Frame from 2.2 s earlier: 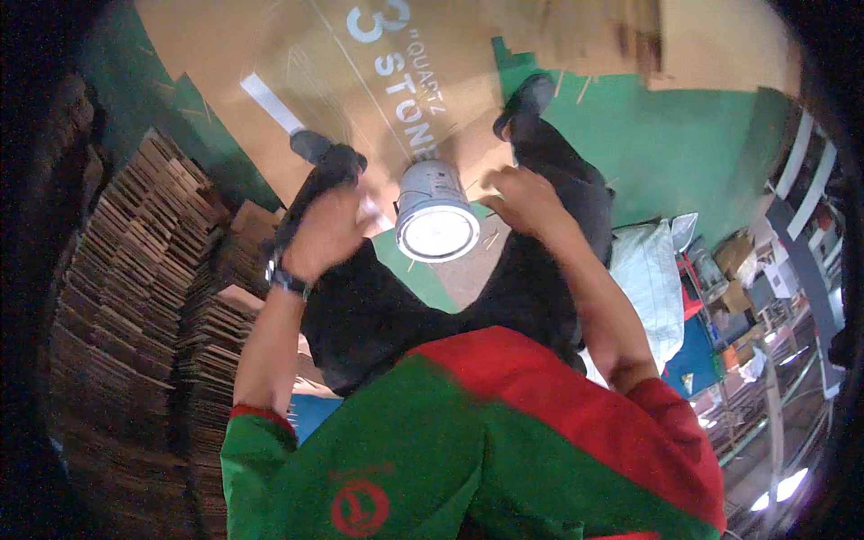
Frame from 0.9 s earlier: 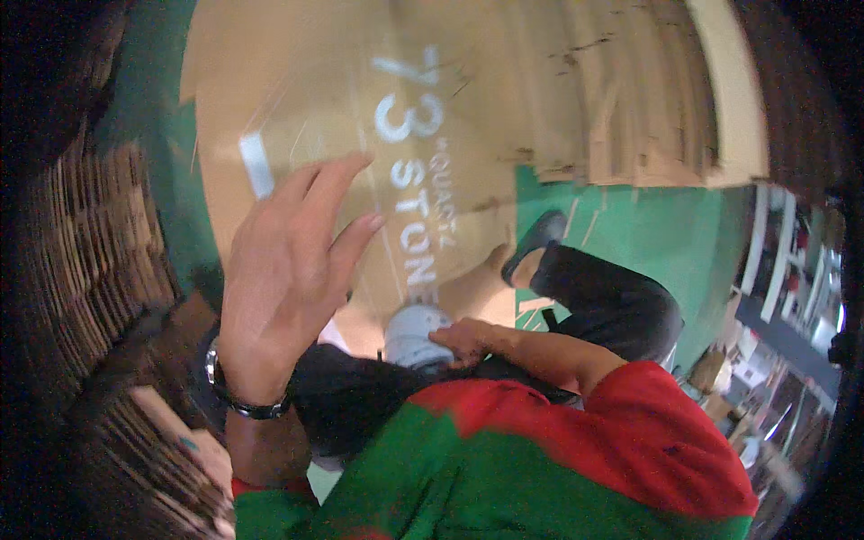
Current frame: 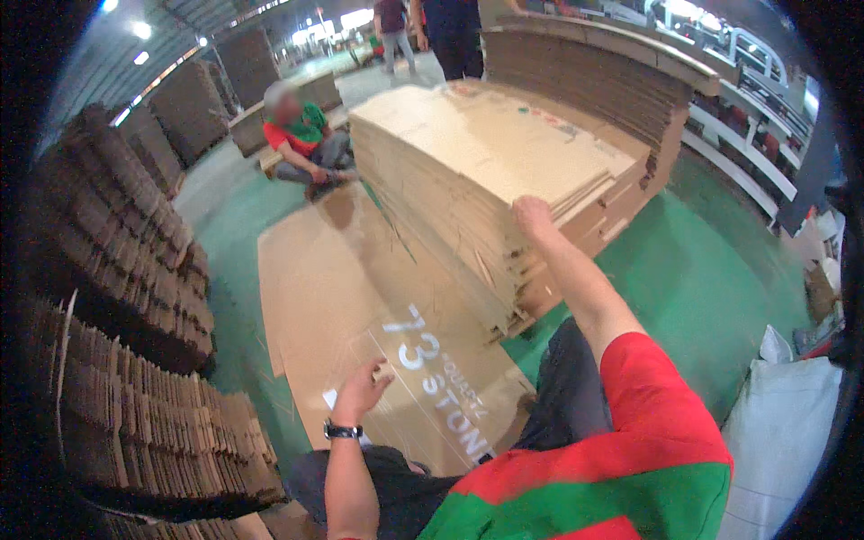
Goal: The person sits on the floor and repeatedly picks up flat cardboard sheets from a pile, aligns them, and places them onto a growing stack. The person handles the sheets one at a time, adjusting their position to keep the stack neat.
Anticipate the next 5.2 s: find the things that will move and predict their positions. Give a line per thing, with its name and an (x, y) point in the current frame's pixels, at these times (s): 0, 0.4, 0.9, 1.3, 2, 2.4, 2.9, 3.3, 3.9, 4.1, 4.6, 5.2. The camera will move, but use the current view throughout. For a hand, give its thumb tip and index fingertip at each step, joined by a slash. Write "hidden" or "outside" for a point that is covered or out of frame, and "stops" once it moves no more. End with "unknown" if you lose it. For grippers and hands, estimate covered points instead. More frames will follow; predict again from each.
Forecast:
slotted cardboard sheet: (466, 146) (455, 140) (460, 219) (442, 227) (369, 292) (350, 331) (357, 312) (357, 312) (357, 312) (357, 312) (357, 312) hidden
slotted cardboard sheet: hidden hidden hidden hidden (475, 175) (475, 175) (475, 175) (473, 179) (480, 178) (483, 176) (423, 223) (371, 299)
left hand: (390, 378)/(382, 361) (394, 354)/(391, 344) (387, 297)/(398, 302) (426, 326)/(428, 330) (385, 378)/(388, 381) (337, 419)/(336, 420) (353, 393)/(341, 388) (399, 366)/(397, 353) (412, 365)/(410, 356) (410, 367)/(407, 359) (377, 325)/(397, 321) (360, 378)/(361, 374)
right hand: (521, 213)/(522, 214) (484, 212)/(484, 210) (412, 339)/(411, 322) (424, 367)/(425, 356) (428, 384)/(423, 372) (431, 384)/(427, 372) (468, 275)/(475, 255) (511, 244)/(529, 237) (529, 222)/(539, 229) (546, 211)/(560, 210) (423, 317)/(425, 319) (443, 311)/(442, 317)

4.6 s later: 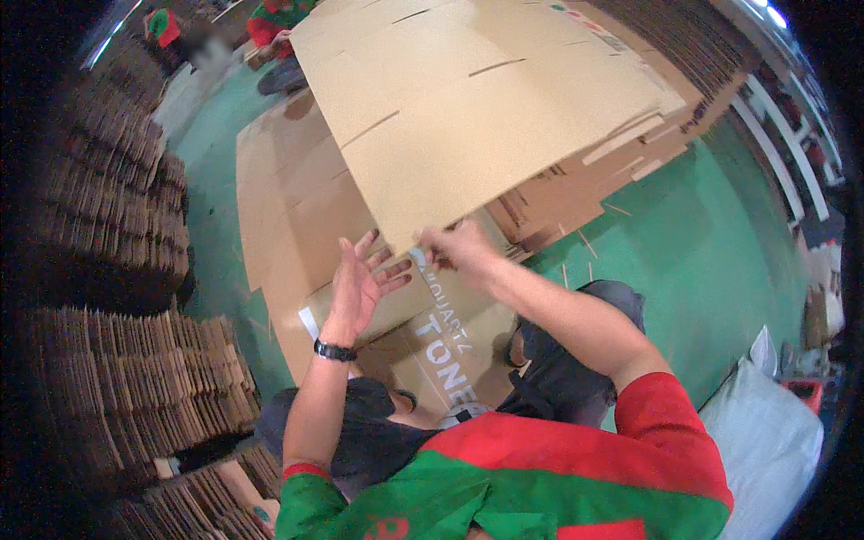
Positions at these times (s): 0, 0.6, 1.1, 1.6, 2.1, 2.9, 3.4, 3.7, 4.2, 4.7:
slotted cardboard sheet: (432, 101) (354, 198) (331, 241) (326, 229) (326, 229) (326, 229) (326, 229) (326, 229) (326, 229) hidden
slotted cardboard sheet: hidden (516, 63) (516, 63) (516, 63) (507, 55) (469, 85) (440, 124) (418, 105) (371, 135) (320, 212)
left hand: (356, 244)/(384, 235) (338, 300)/(339, 292) (268, 322)/(255, 310) (275, 304)/(262, 291) (298, 290)/(287, 273) (338, 278)/(340, 268) (375, 253)/(380, 248) (360, 252)/(362, 251) (324, 280)/(326, 282) (306, 334)/(306, 337)
right hand: (420, 234)/(423, 235) (447, 221)/(445, 226) (393, 310)/(393, 313) (391, 271)/(403, 281) (594, 139)/(593, 148) (467, 184)/(462, 192) (392, 257)/(394, 260) (525, 197)/(513, 193) (493, 202)/(486, 202) (420, 256)/(420, 265)

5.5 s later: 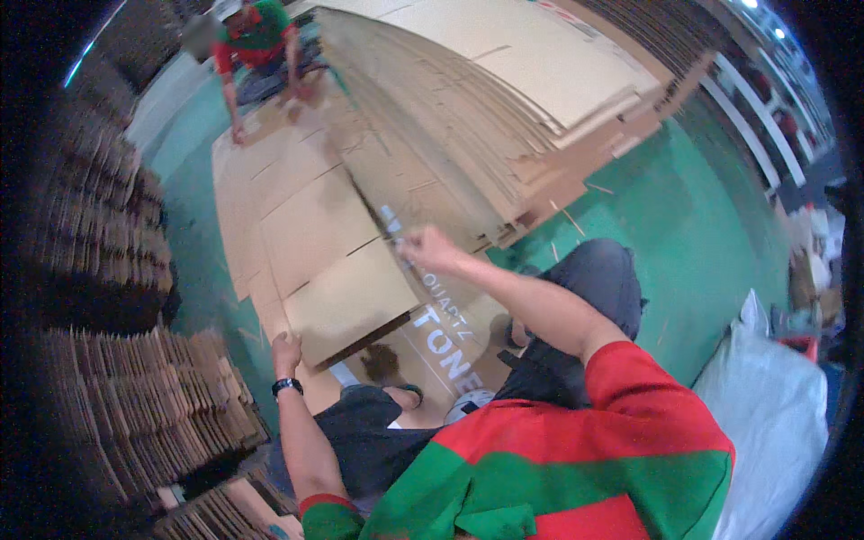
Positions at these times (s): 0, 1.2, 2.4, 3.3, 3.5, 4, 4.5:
slotted cardboard sheet: (321, 236) (322, 217) hidden hidden hidden hidden hidden
slotted cardboard sheet: (499, 54) (443, 87) (323, 212) (320, 223) (318, 233) stops
left hand: (296, 333)/(284, 330) (352, 260)/(368, 251) (309, 333)/(312, 341) (305, 316)/(292, 310) (312, 307)/(301, 295) (375, 307)/(359, 288) (376, 321)/(361, 301)
right hand: (400, 248)/(405, 250) (419, 206)/(423, 219) (448, 234)/(446, 243) (482, 169)/(481, 170) (555, 122)/(561, 120) (563, 118)/(563, 123) (553, 103)/(557, 114)

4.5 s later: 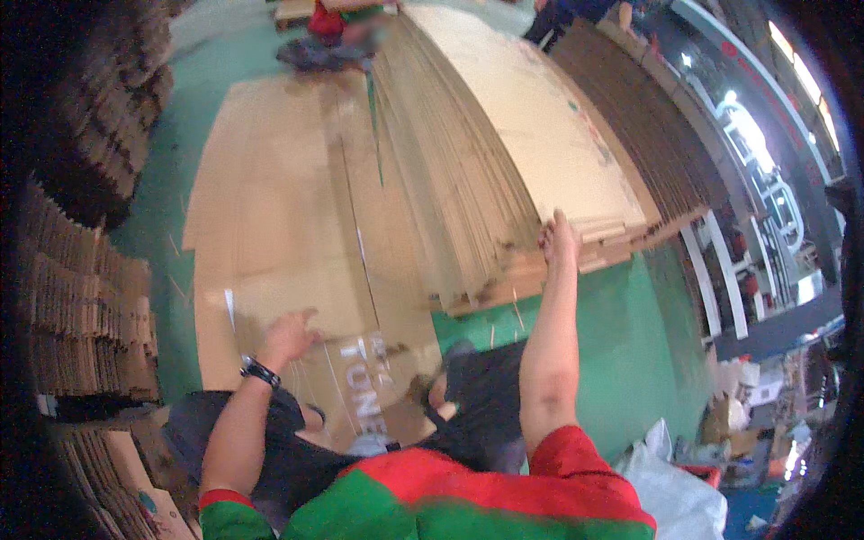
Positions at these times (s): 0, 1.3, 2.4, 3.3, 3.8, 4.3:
slotted cardboard sheet: (520, 128) (488, 95) (417, 150) (298, 218) (289, 239) hidden
slotted cardboard sheet: hidden hidden hidden (456, 133) (406, 160) (303, 243)
left hand: (316, 334)/(309, 310) (328, 342)/(326, 320) (365, 262)/(363, 273) (244, 333)/(247, 333) (246, 330)/(237, 325) (278, 322)/(274, 325)
right hand: (555, 208)/(554, 218) (567, 203)/(564, 218) (388, 287)/(384, 304) (583, 196)/(580, 195) (514, 244)/(509, 246) (406, 306)/(401, 309)

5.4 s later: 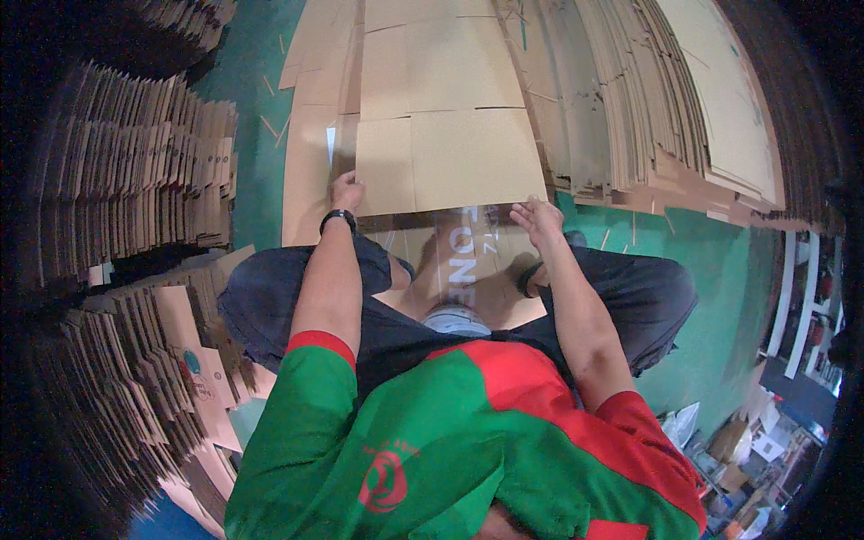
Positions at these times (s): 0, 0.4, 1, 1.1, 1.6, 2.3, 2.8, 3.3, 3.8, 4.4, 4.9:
slotted cardboard sheet: (439, 88) (422, 91) (449, 63) (449, 63) (449, 63) (449, 63) (449, 63) (449, 63) hidden hidden hidden
slotted cardboard sheet: (709, 67) (709, 67) (722, 75) (721, 80) (732, 87) (740, 82) (746, 73) (694, 54) (509, 23) (426, 54) (478, 61)
left hand: (359, 181)/(357, 173) (354, 190)/(347, 185) (392, 172)/(382, 162) (408, 161)/(398, 152) (528, 143)/(522, 128) (525, 156)/(518, 141) (585, 128)/(573, 118) (570, 109)/(567, 107) (388, 137)/(382, 133) (389, 108)/(368, 85) (389, 119)/(371, 91)
right hand: (531, 196)/(528, 200) (508, 194)/(504, 196) (738, 183)/(738, 187) (733, 184)/(729, 189) (706, 162)/(699, 162) (714, 153)/(708, 156) (696, 128)/(691, 134) (649, 142)/(634, 139) (572, 127)/(564, 129) (450, 158)/(449, 161) (673, 146)/(671, 147)

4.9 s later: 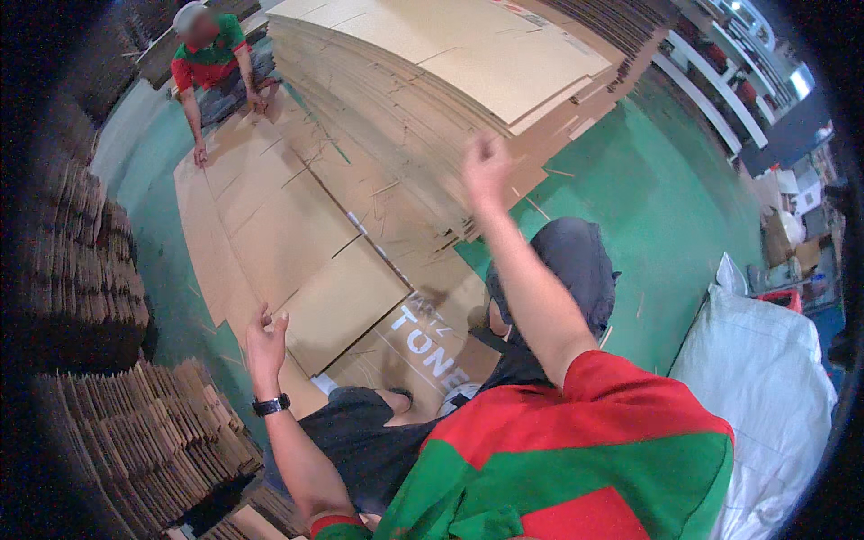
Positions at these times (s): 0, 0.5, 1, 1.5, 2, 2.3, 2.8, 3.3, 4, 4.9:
slotted cardboard sheet: (445, 51) (434, 46) (419, 47) (318, 149) (272, 226) (287, 238) stops
slotted cardboard sheet: hidden hidden hidden (421, 41) (421, 41) (421, 41) (421, 41) (431, 46) (404, 47) (382, 104)
left hand: (284, 316)/(262, 304) (309, 312)/(291, 294) (323, 292)/(317, 280) (312, 276)/(309, 267) (284, 309)/(244, 312) (307, 298)/(268, 288) (307, 304)/(278, 288) (322, 306)/(301, 288) (328, 287)/(319, 274) (383, 250)/(386, 246)
right hand: (471, 144)/(475, 143) (523, 89)/(520, 97) (488, 107)/(492, 112) (400, 236)/(394, 238) (367, 254)/(370, 259) (366, 285)/(367, 292) (370, 267)/(381, 273) (501, 103)/(502, 110) (436, 105)/(438, 116) (468, 190)/(462, 199)

